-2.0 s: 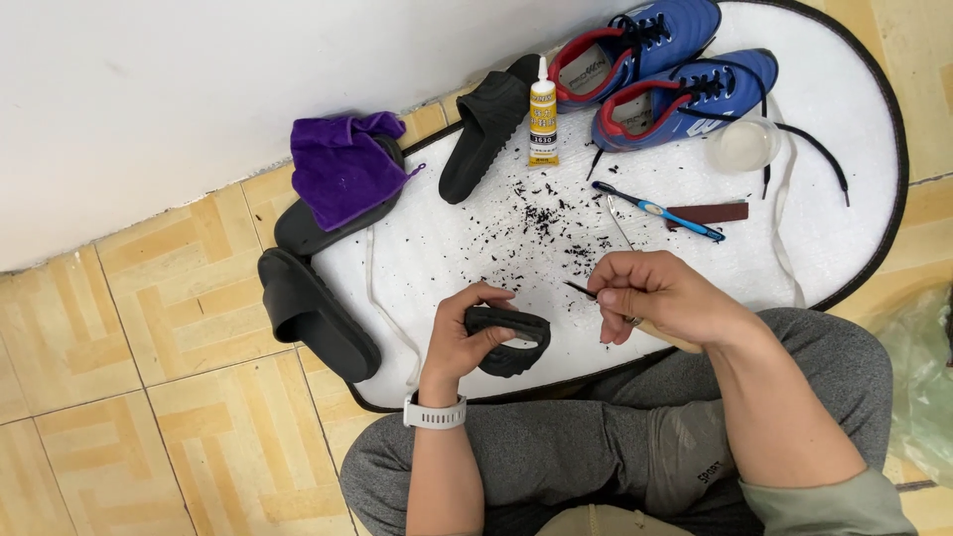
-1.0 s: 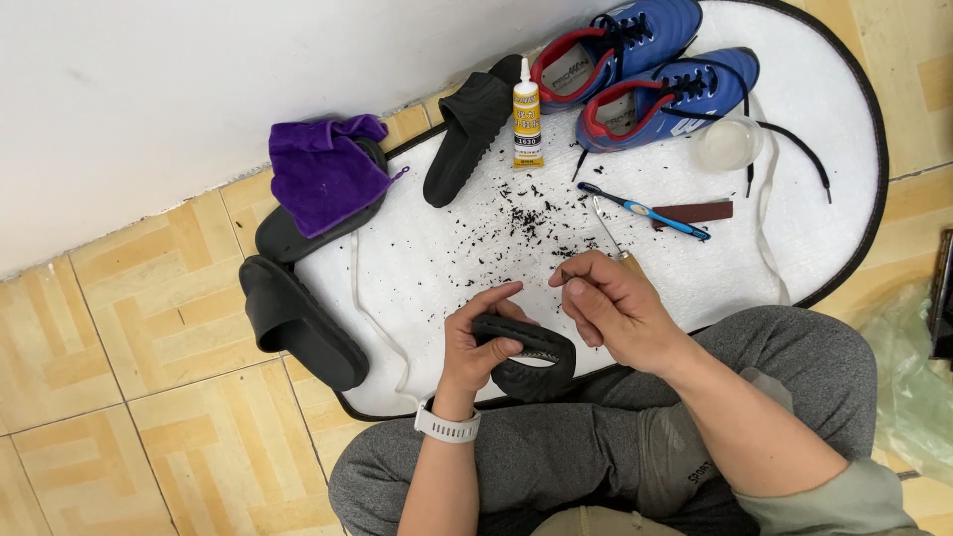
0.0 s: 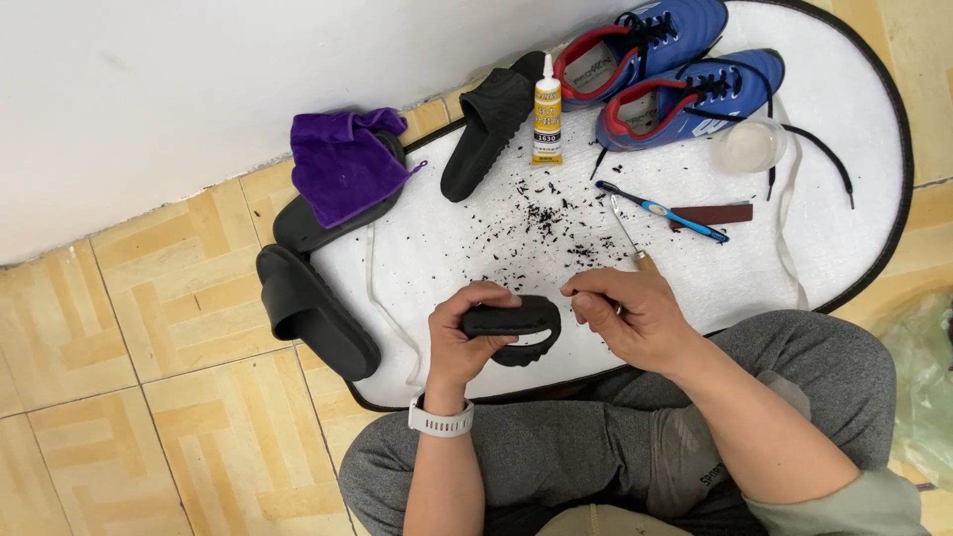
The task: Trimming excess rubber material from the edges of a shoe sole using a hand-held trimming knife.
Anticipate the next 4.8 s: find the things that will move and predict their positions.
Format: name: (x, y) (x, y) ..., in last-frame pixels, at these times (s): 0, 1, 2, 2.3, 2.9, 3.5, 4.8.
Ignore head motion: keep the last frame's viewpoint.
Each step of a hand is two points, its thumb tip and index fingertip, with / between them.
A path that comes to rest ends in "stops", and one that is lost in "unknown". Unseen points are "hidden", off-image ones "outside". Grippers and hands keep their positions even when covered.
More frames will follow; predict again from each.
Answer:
black rubber slide sandal: (514, 323) (515, 304) (506, 301) stops
trimming knife with pale wooden handle: (575, 298) (543, 315) (527, 313) (522, 317) (531, 313) (519, 315) (528, 317)
left hand: (521, 334)/(504, 291) (531, 321)/(513, 294) (512, 318)/(501, 296) (515, 315)/(504, 297) (522, 312)/(511, 295) (508, 313)/(497, 297) (511, 311)/(503, 300)
right hand: (583, 293)/(568, 290) (549, 314)/(554, 319) (546, 306)/(541, 320) (539, 313)/(533, 321) (535, 307)/(540, 312) (563, 312)/(535, 315) (544, 316)/(542, 329)

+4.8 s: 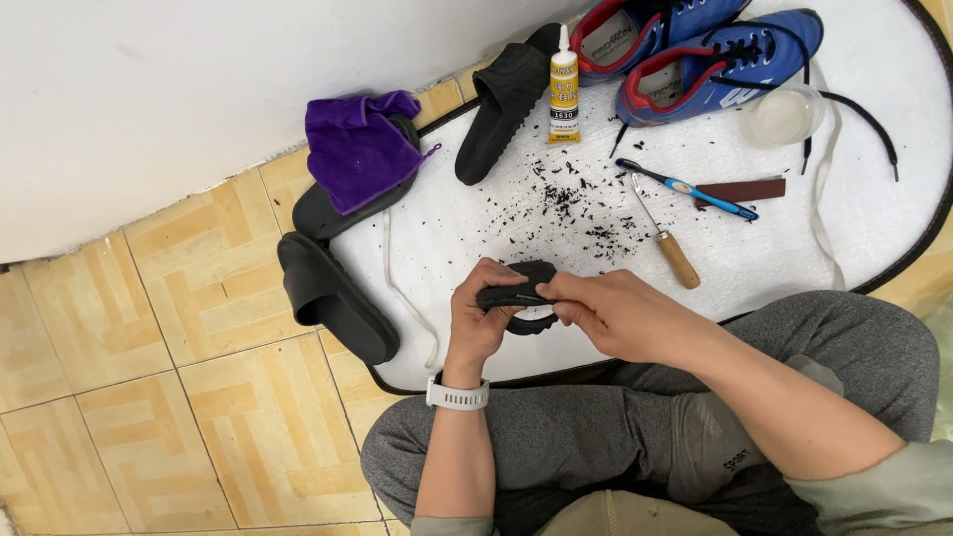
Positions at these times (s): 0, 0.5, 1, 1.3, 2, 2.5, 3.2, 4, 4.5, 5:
black rubber slide sandal: (521, 289) (524, 285) (522, 288) (526, 287) (529, 289) (535, 287) (542, 298) (529, 294) stops
trimming knife with pale wooden handle: (543, 301) (552, 295) (543, 297) (548, 296) (555, 305) (562, 292) (567, 317) (563, 292) stops
left hand: (526, 295)/(518, 284) (529, 293)/(518, 281) (527, 294)/(519, 284) (529, 292)/(519, 281) (537, 300)/(526, 286) (539, 297)/(527, 280) (550, 304)/(543, 290) (531, 297)/(522, 280) stops
right hand: (560, 300)/(558, 313) (584, 284)/(576, 301) (577, 288)/(564, 303) (566, 292)/(572, 310) (569, 310)/(578, 323) (571, 289)/(574, 289) (582, 325)/(584, 349) (571, 293)/(578, 299) (576, 294)/(580, 305) (589, 289)/(581, 305)

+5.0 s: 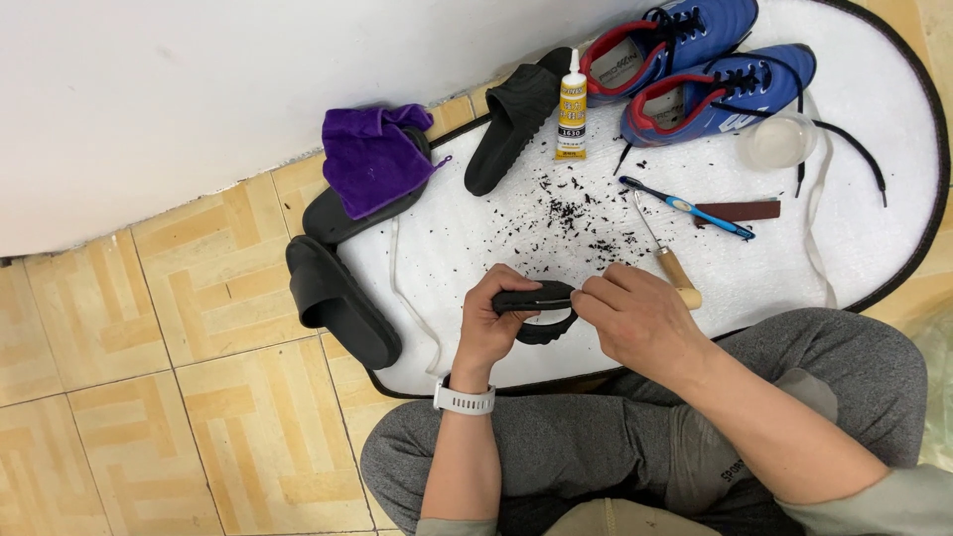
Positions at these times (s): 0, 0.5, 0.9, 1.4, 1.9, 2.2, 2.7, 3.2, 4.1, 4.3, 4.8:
trimming knife with pale wooden handle: (566, 301) (563, 307) (572, 323) (578, 303) (570, 306) (566, 308) (560, 312) (577, 303) (562, 307) (559, 308) (578, 304)
right hand: (594, 296)/(586, 310) (580, 300)/(580, 323) (579, 334)/(587, 340) (587, 303)/(589, 319) (589, 297)/(589, 317) (604, 303)/(583, 318) (576, 305)/(577, 324) (587, 290)/(590, 311) (602, 304)/(580, 322) (592, 299)/(580, 329) (597, 285)/(591, 313)

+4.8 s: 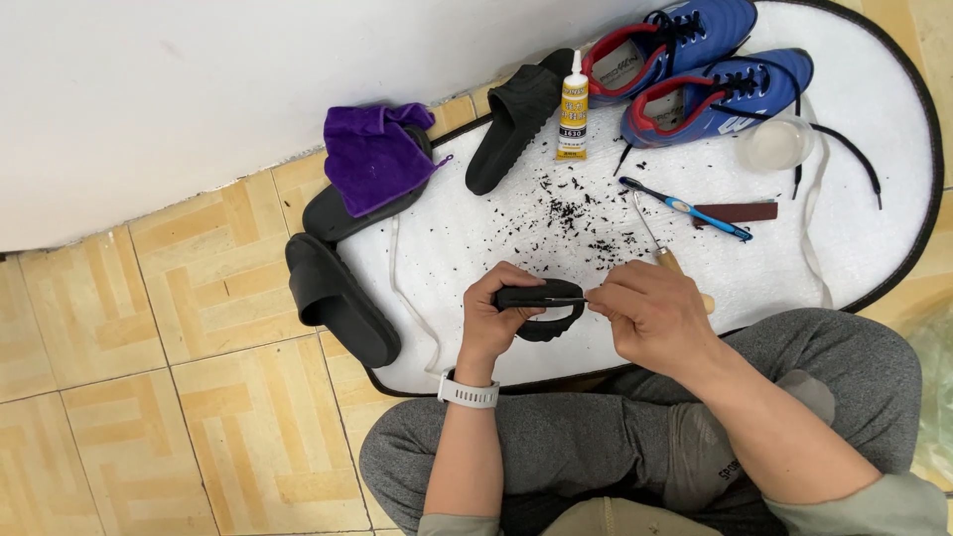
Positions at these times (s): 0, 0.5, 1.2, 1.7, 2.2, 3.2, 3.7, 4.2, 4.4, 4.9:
trimming knife with pale wooden handle: (581, 301) (573, 303) (565, 307) (564, 303) (563, 305) (557, 302) (565, 293) (579, 299) stops
right hand: (600, 282)/(594, 310) (613, 294)/(594, 317) (581, 293)/(582, 322) (596, 294)/(585, 320) (592, 300)/(587, 328) (591, 290)/(576, 315) (582, 280)/(580, 303) (608, 283)/(594, 311) stops

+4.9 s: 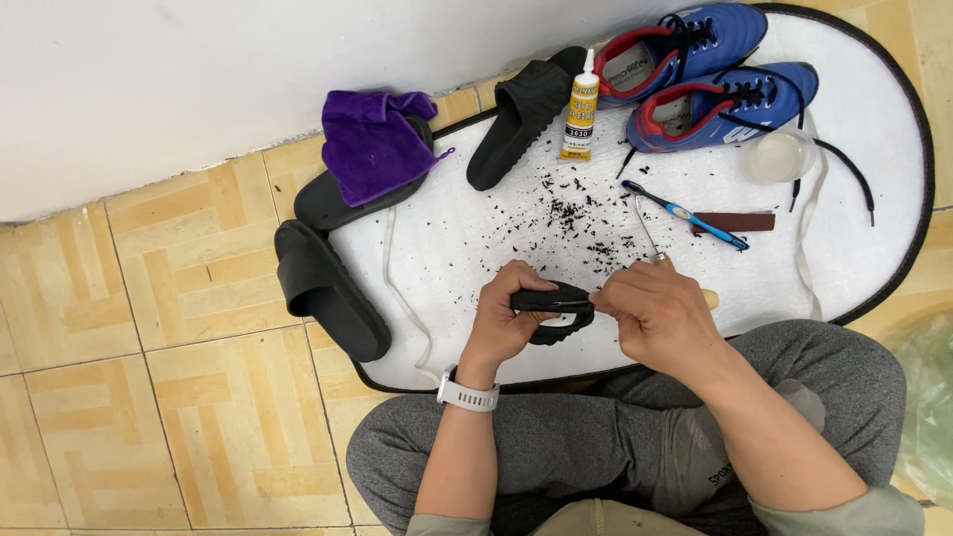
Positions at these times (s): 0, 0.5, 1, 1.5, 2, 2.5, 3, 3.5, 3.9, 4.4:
black rubber slide sandal: (554, 302) (552, 303) (548, 306) (548, 304) (553, 302) (565, 307) (569, 309) (564, 310) (561, 304) (535, 324)
trimming knife with pale wooden handle: (585, 302) (581, 307) (569, 305) (570, 291) (580, 304) (590, 309) (586, 313) (584, 304) (595, 271) (551, 284)
left hand: (559, 302)/(549, 289) (556, 297)/(549, 288) (554, 300)/(544, 292) (563, 302)/(548, 292) (564, 304)/(551, 288) (566, 300)/(561, 298) (572, 306)/(565, 302) (581, 307)/(571, 297) (565, 307)/(535, 281) (486, 290)/(494, 277)
right hand: (617, 286)/(606, 316) (625, 309)/(599, 323) (611, 298)/(596, 326) (587, 288)/(586, 304) (609, 287)/(600, 319) (628, 308)/(616, 326) (610, 310)/(607, 331) (607, 293)/(592, 320) (607, 283)/(598, 281) (566, 282)/(545, 275)

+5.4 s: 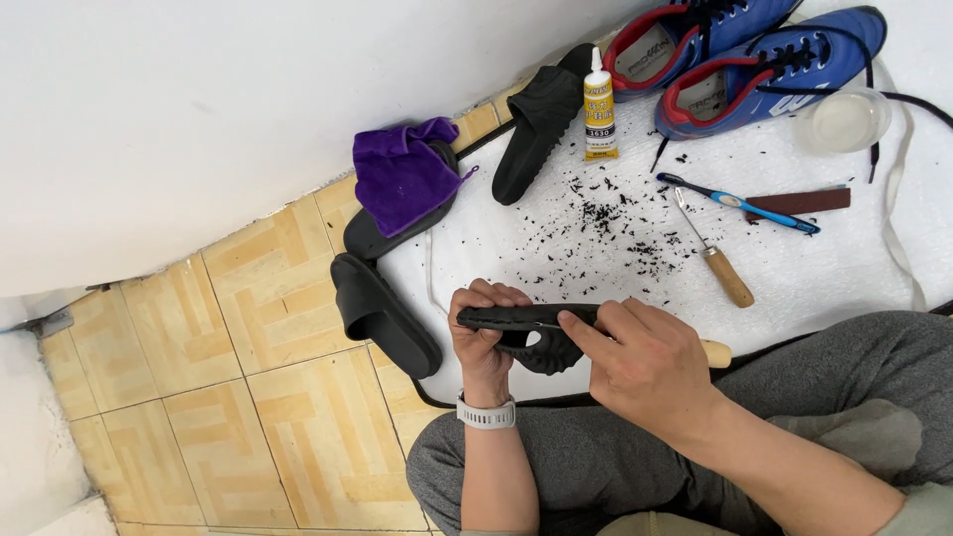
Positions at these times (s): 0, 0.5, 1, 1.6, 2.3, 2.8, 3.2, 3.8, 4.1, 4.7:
black rubber slide sandal: (536, 328) (543, 325) (544, 329) (537, 330) (545, 328) (553, 329) (552, 329) (537, 294) (561, 293) (541, 303)
trimming knife with pale wooden handle: (555, 326) (560, 327) (560, 326) (565, 321) (562, 324) (566, 320) (570, 315) (615, 278) (582, 290) (562, 322)
left hand: (492, 326)/(486, 310) (499, 330)/(493, 308) (510, 324)/(504, 305) (485, 318)/(486, 304) (499, 320)/(497, 306) (514, 317)/(511, 303) (520, 317)/(513, 304) (485, 315)/(475, 301) (557, 324)/(529, 312) (502, 300)/(541, 280)
right hand: (614, 329)/(565, 324) (617, 328)/(569, 315) (595, 320)/(575, 322) (618, 318)/(577, 329) (621, 329)/(575, 326) (618, 334)/(577, 323) (605, 317)/(579, 332) (638, 276)/(632, 292) (592, 300)/(588, 293) (574, 328)/(567, 329)

